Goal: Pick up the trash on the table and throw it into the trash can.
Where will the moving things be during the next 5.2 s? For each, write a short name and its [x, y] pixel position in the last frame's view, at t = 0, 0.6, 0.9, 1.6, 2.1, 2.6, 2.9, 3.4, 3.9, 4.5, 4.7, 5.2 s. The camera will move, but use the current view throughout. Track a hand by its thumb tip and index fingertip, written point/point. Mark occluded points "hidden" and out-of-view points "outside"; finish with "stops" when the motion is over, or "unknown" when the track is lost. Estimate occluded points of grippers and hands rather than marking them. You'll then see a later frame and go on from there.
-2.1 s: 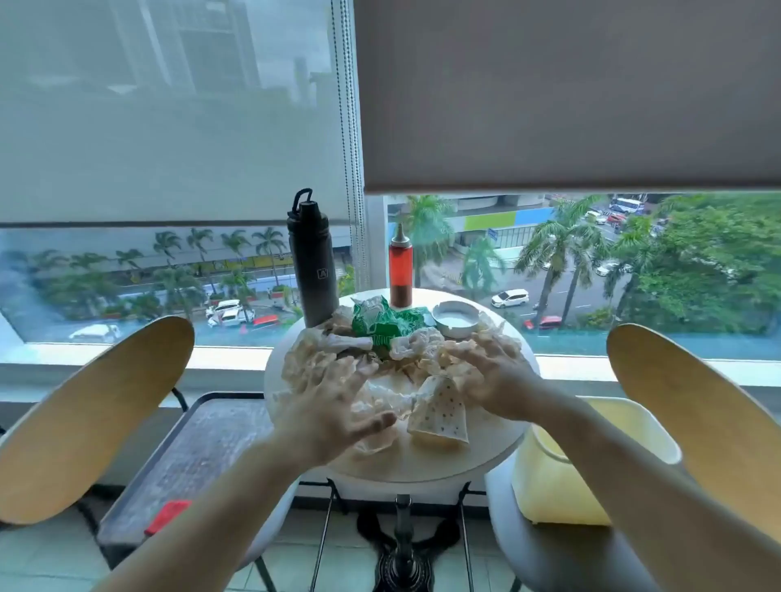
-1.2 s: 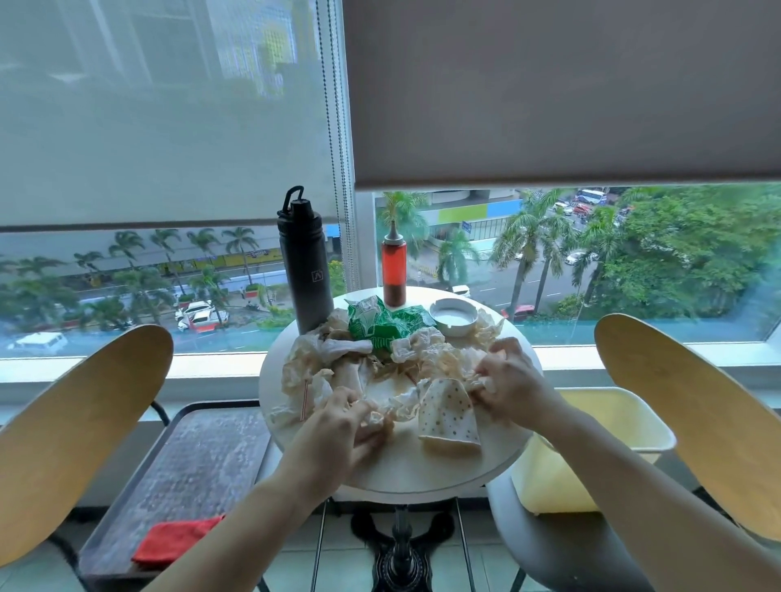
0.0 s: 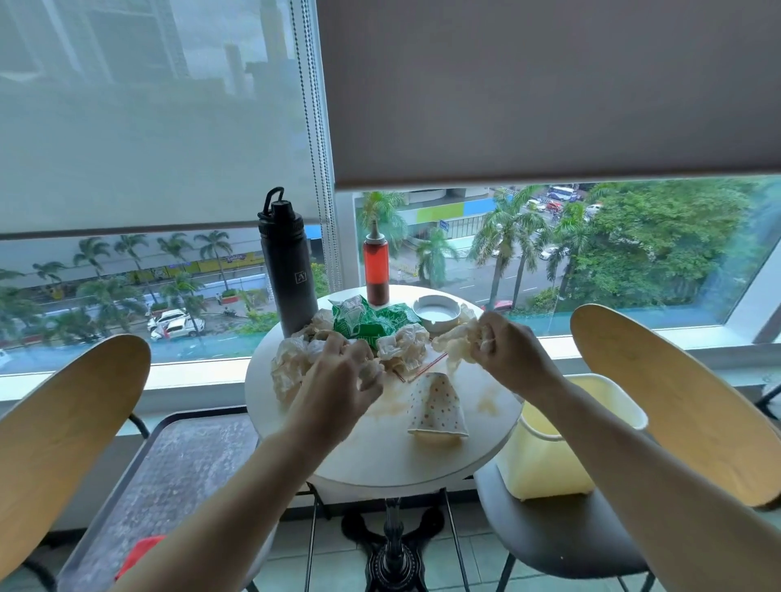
crumpled white tissue: [369, 373] [385, 358] [430, 348] [589, 316] [579, 358] [565, 395] hidden hidden hidden hidden hidden hidden
stained crumpled tissue: [459, 341] [473, 347] [513, 329] [629, 315] [612, 360] [589, 384] hidden hidden hidden hidden hidden hidden
large stained napkin with red straw: [293, 366] [293, 366] [293, 366] [293, 366] [293, 366] [293, 366] [293, 366] [293, 366] [293, 366] [293, 366] [293, 366] [277, 350]
left hand: [385, 381]/[369, 368] [394, 375]/[384, 346] [419, 346]/[426, 322] [570, 329]/[584, 307] [573, 363]/[569, 354] [570, 401]/[560, 386] [576, 407]/[559, 381] [577, 354]/[566, 360] [524, 344]/[511, 353] [377, 364]/[372, 357] [340, 368]/[335, 359] [307, 366]/[291, 338]
right hand: [482, 344]/[481, 332] [483, 337]/[490, 342] [503, 339]/[515, 324] [621, 318]/[618, 316] [598, 365]/[604, 365] [578, 398]/[578, 379] [581, 390]/[578, 378] [569, 340]/[575, 350] [512, 339]/[522, 350] [427, 371]/[443, 361] [411, 380]/[437, 366] [395, 392]/[417, 380]

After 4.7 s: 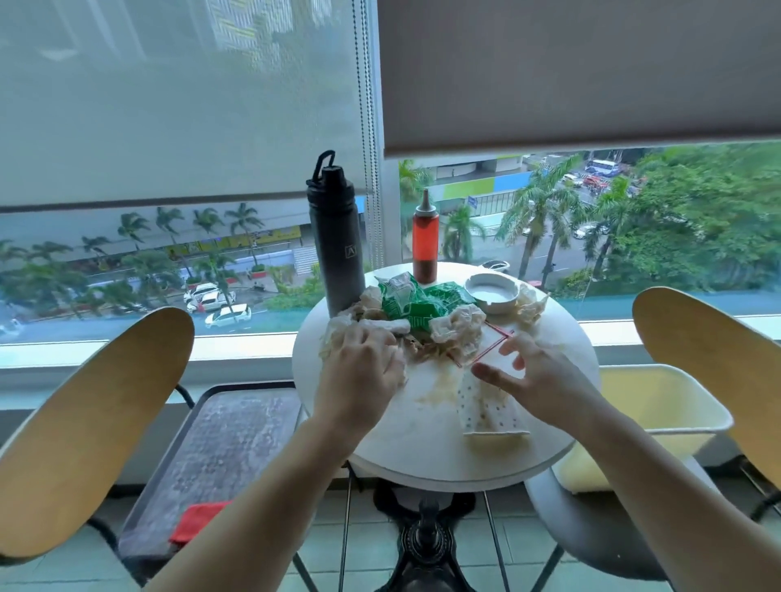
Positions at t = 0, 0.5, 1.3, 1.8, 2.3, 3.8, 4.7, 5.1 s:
polka-dot paper cup: [489, 405] [488, 401] [491, 380] [498, 391] [526, 389] [697, 380] [629, 437] [629, 437]
large stained napkin with red straw: [333, 339] [326, 328] [334, 333] [347, 333] [376, 324] [688, 345] hidden hidden
left hand: [396, 351]/[389, 340] [357, 347]/[339, 316] [348, 352]/[334, 328] [342, 342]/[340, 314] [381, 324]/[371, 307] [671, 337]/[680, 330] [657, 387]/[622, 357] [679, 367]/[660, 364]
right hand: [477, 367]/[499, 352] [456, 379]/[477, 366] [467, 355]/[474, 341] [469, 361]/[481, 352] [490, 351]/[503, 339] [727, 348]/[724, 336] [670, 365]/[663, 357] [676, 343]/[666, 351]

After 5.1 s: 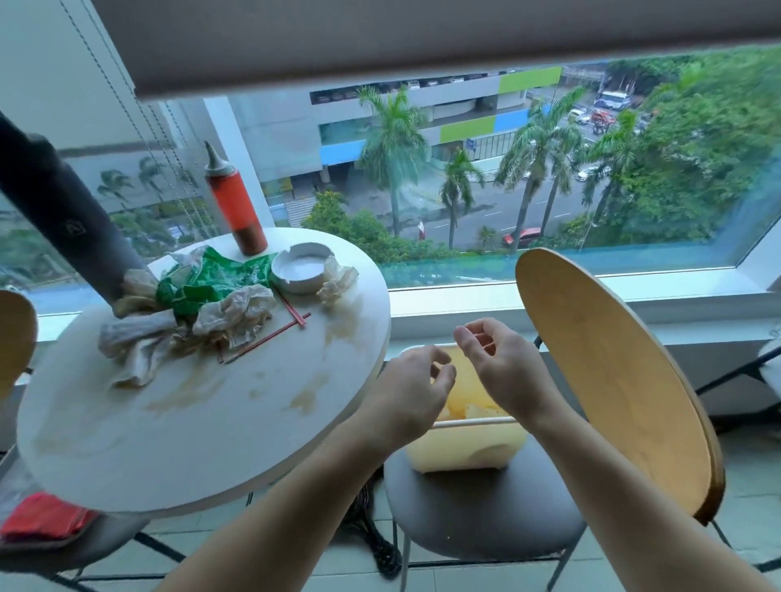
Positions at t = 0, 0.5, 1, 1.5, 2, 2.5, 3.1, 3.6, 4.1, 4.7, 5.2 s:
folded white napkin: [139, 342] [139, 342] [139, 342] [147, 330] [167, 337] [178, 347] [180, 344] [163, 335] [149, 338] [118, 317] [220, 313]
crumpled white and brown napkins: [234, 315] [234, 315] [234, 315] [232, 321] [253, 326] [270, 328] [274, 335] [249, 310] [240, 303] [251, 306] [353, 323]
left hand: [454, 359]/[450, 352] [329, 353]/[335, 362] [170, 336]/[177, 339] [141, 337]/[135, 303] [162, 351]/[157, 318] [157, 358]/[153, 350] [162, 357]/[148, 347] [149, 343]/[137, 333] [136, 350]/[129, 320] [103, 323]/[96, 323] [206, 317]/[209, 318]
right hand: [460, 329]/[461, 336] [346, 321]/[351, 334] [213, 316]/[226, 311] [172, 341]/[202, 311] [211, 330]/[224, 326] [231, 339]/[243, 315] [230, 337]/[235, 334] [184, 310]/[202, 326] [168, 303]/[163, 322] [162, 317]/[168, 317] [248, 329]/[263, 341]

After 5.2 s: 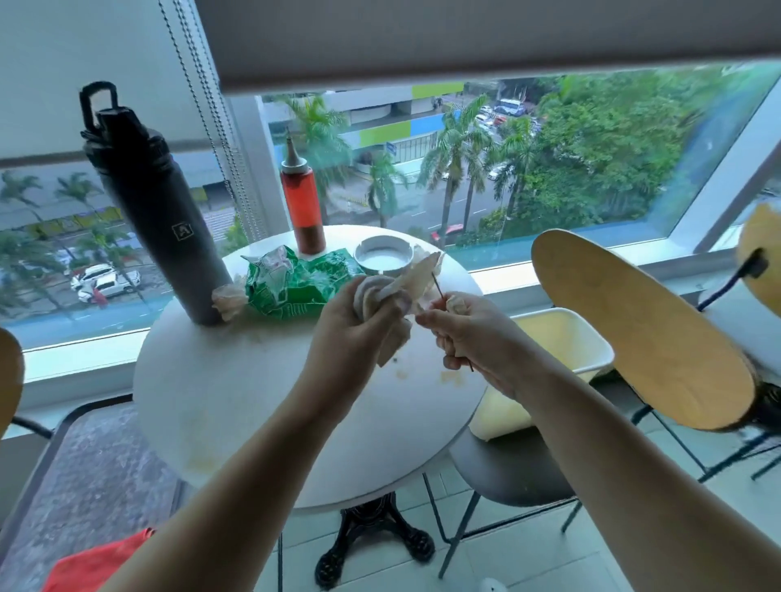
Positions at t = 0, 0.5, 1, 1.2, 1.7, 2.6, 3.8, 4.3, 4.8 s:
folded white napkin: [379, 299] [533, 270] [540, 335] [530, 345] [520, 386] [520, 386] hidden hidden hidden
crumpled white and brown napkins: [444, 305] [538, 285] [524, 333] [531, 342] [510, 389] [510, 389] hidden hidden hidden
green plastic wrapper: [299, 282] [299, 282] [299, 282] [299, 282] [299, 282] [299, 282] [323, 273] [329, 274] [329, 269]
left hand: [403, 298]/[405, 299] [576, 266]/[572, 258] [547, 296]/[550, 317] [545, 314]/[543, 326] [533, 338]/[514, 339] [432, 270]/[428, 278] [328, 286]/[301, 246] [337, 302]/[319, 257] [299, 290]/[300, 261]
right hand: [414, 310]/[422, 321] [562, 275]/[572, 289] [562, 309]/[560, 319] [561, 322]/[564, 330] [542, 351]/[540, 339] [453, 271]/[457, 269] [368, 291]/[382, 284] [372, 290]/[383, 289] [380, 295]/[385, 290]

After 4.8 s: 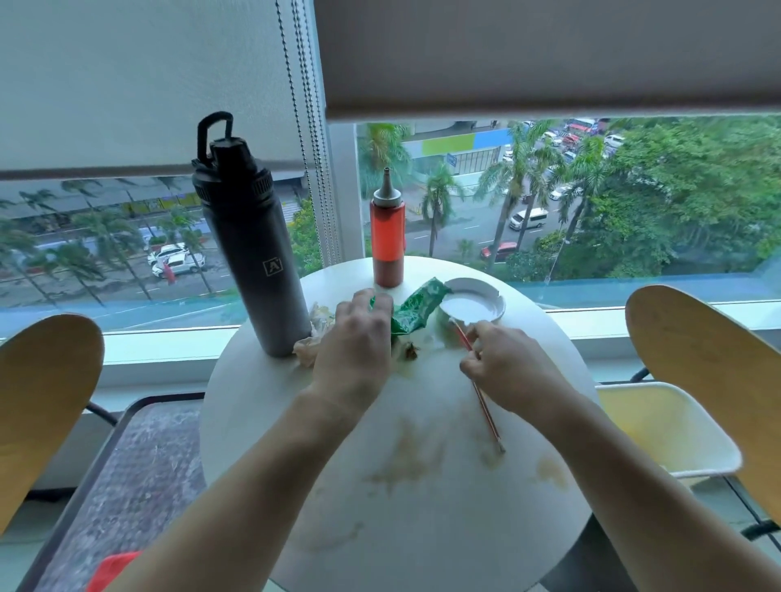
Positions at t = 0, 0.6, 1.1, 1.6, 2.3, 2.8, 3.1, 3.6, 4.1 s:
green plastic wrapper: [410, 311] [396, 347] [387, 341] [383, 364] [566, 378] [716, 408] [687, 412] [652, 453] [649, 463]
red straws: [476, 378] [479, 382] [463, 381] [467, 354] [614, 336] [696, 350] [680, 358] [645, 412] [624, 439]
left hand: [381, 336]/[385, 304] [357, 344]/[383, 326] [378, 370]/[356, 342] [387, 364]/[361, 360] [538, 371]/[551, 353] [700, 398]/[720, 366] [720, 410]/[678, 387] [657, 440]/[627, 412] [693, 404]/[665, 407]
right hand: [470, 355]/[475, 348] [470, 373]/[489, 376] [481, 398]/[493, 405] [478, 373]/[479, 367] [622, 352]/[624, 367] [711, 363]/[708, 370] [695, 367]/[688, 372] [656, 410]/[653, 407] [684, 377]/[682, 381]

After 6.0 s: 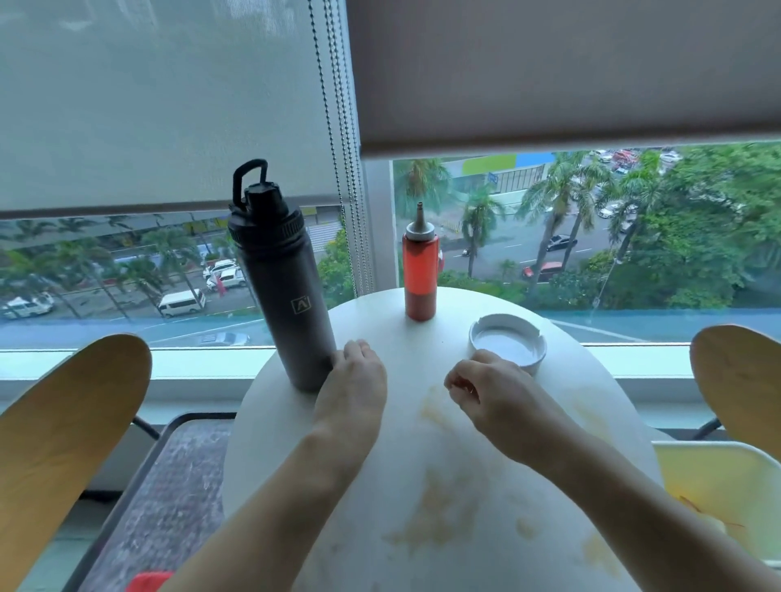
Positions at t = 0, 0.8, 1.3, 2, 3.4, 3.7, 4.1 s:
small brown food scrap: [464, 387] [474, 391] [494, 416] [752, 451] hidden hidden hidden
left hand: [367, 389]/[366, 376] [358, 398]/[379, 383] [422, 417]/[431, 415] [728, 441]/[702, 454] [736, 502]/[707, 479] [779, 477]/[758, 475] [700, 422]/[677, 432]
right hand: [451, 384]/[446, 386] [467, 391]/[454, 393] [474, 415]/[482, 429] [739, 457]/[729, 457] [754, 480]/[727, 466] [759, 447]/[761, 465] [681, 395]/[689, 416]

